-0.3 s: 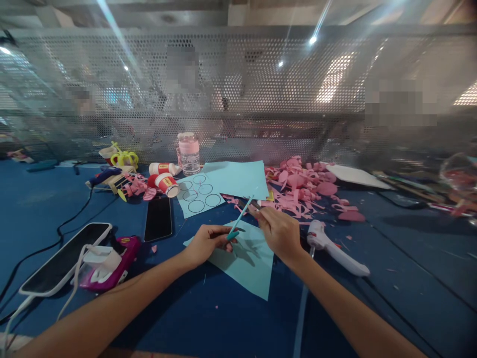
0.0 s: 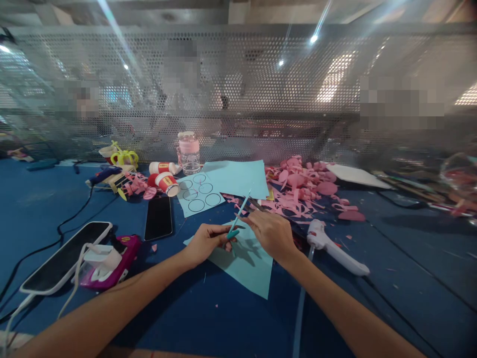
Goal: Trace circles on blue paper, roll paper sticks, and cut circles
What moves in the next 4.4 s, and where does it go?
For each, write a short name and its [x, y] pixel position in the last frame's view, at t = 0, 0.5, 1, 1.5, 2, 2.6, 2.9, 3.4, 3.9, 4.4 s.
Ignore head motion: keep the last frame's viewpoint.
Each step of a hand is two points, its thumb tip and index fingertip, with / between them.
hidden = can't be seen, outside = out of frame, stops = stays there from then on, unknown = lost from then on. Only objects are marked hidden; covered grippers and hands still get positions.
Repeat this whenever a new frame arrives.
rolled blue paper stick: [239, 214] [239, 215] [239, 215] [240, 212] [242, 212] [243, 217] [244, 217] [245, 216] [245, 217] [249, 221]
right hand: [244, 218]/[251, 225] [242, 219]/[250, 227] [243, 218]/[250, 226] [243, 219]/[249, 227] [243, 218]/[250, 227] [253, 210]/[260, 219] [260, 205]/[263, 214] [257, 207]/[262, 215] [257, 207]/[259, 221] [255, 211]/[253, 209]

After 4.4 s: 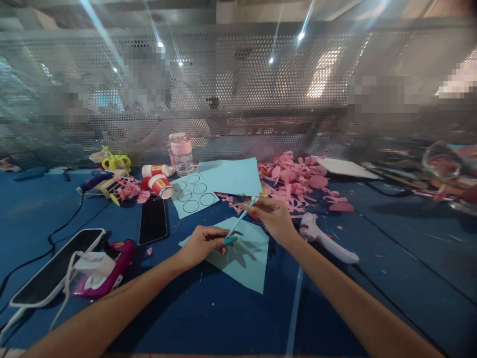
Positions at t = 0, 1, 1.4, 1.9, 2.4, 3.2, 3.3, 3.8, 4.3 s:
rolled blue paper stick: [241, 218] [218, 220] [210, 213] [210, 219] [213, 219] stops
cut light blue paper sheet: [241, 256] [241, 256] [231, 261] [240, 278] stops
left hand: [231, 241]/[236, 236] [193, 220]/[200, 221] [191, 217]/[198, 216] [189, 220]/[203, 217] [202, 230]/[204, 211] unknown
right hand: [246, 207]/[244, 206] [241, 209]/[233, 210] [225, 245]/[230, 225] [230, 229]/[226, 204] [231, 230]/[228, 203] [231, 231]/[222, 206] [231, 231]/[222, 206] [232, 230]/[220, 210] [233, 232]/[220, 211]

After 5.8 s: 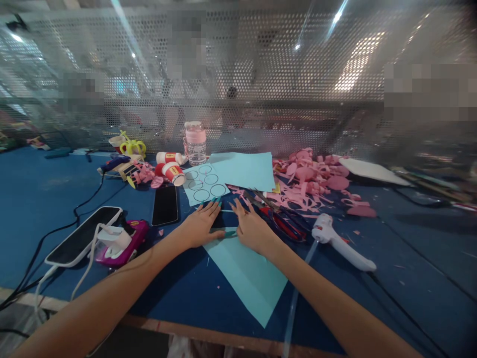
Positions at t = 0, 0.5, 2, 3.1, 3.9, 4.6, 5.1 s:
rolled blue paper stick: [225, 211] [225, 213] [224, 218] [224, 209] [222, 219] [221, 213] [220, 219]
left hand: [227, 233]/[221, 207] [227, 237]/[221, 211] [229, 244]/[222, 213] [229, 231]/[224, 200] [229, 248]/[231, 216] [230, 236]/[230, 206] [227, 238]/[234, 211]
right hand: [240, 225]/[233, 199] [242, 228]/[231, 203] [240, 231]/[231, 210] [239, 225]/[231, 197] [244, 228]/[238, 204] [243, 225]/[233, 199] [245, 225]/[239, 199]

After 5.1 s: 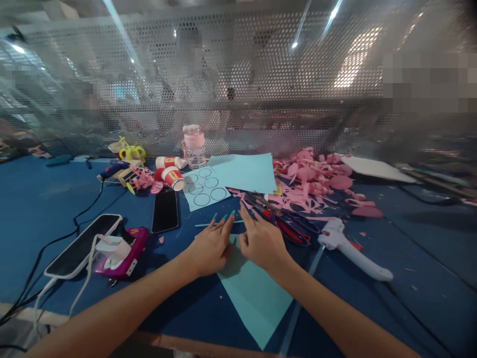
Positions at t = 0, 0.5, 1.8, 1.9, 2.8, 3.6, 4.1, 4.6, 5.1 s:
rolled blue paper stick: [221, 224] [229, 215] [244, 198] [246, 198] [233, 215] [238, 214] [241, 213] stops
white hot glue gun: [349, 250] [349, 250] [349, 250] [349, 250] [343, 240] [295, 204] [285, 217] stops
left hand: [228, 244]/[234, 216] [216, 217]/[222, 202] [240, 207]/[242, 199] [240, 201]/[241, 200] [240, 217]/[242, 212] [245, 226]/[246, 220] [246, 230]/[248, 224] stops
right hand: [246, 230]/[240, 203] [259, 212]/[253, 192] [257, 204]/[258, 208] [258, 205]/[258, 208] [342, 254]/[351, 240] [288, 211]/[278, 211] [278, 225]/[275, 225] [277, 223]/[270, 222] [277, 223]/[271, 225]

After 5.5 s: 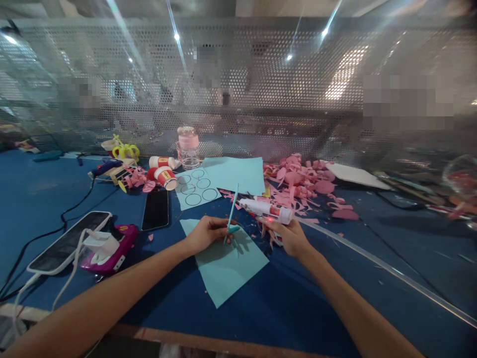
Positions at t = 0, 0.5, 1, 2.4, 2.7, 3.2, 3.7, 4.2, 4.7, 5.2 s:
white hot glue gun: [271, 212] [275, 213] [279, 211] [281, 209] [281, 209] [276, 214] [271, 216] [270, 216] stops
right hand: [261, 220]/[260, 225] [264, 220]/[261, 221] [266, 216]/[262, 215] [268, 215]/[264, 216] [268, 214]/[267, 221] [266, 220]/[262, 219] [262, 222]/[264, 225] [261, 223]/[260, 223] [260, 225]/[258, 226] [260, 226]/[259, 227]

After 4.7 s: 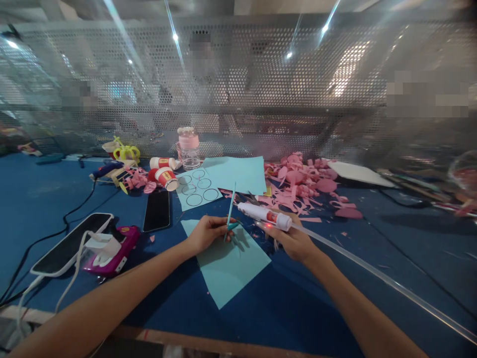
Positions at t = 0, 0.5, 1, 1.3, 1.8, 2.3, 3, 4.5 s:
rolled blue paper stick: [231, 209] [230, 209] [230, 210] [229, 209] [220, 202] [215, 206] [215, 206] [221, 209]
cut light blue paper sheet: [227, 262] [227, 262] [227, 262] [227, 262] [227, 262] [227, 262] [234, 280] [243, 282]
white hot glue gun: [268, 218] [268, 218] [269, 220] [266, 221] [291, 211] [342, 252] stops
left hand: [233, 227]/[237, 222] [233, 227]/[237, 222] [233, 226]/[237, 222] [233, 224]/[236, 221] [214, 215]/[221, 215] [191, 209]/[205, 203] [193, 211]/[207, 207] [199, 211]/[207, 209]
right hand: [261, 225]/[260, 226] [261, 226]/[261, 227] [262, 226]/[262, 227] [261, 228]/[262, 230] [293, 220]/[295, 216] [321, 243]/[324, 218] [240, 292]/[232, 258] [249, 212]/[244, 194]

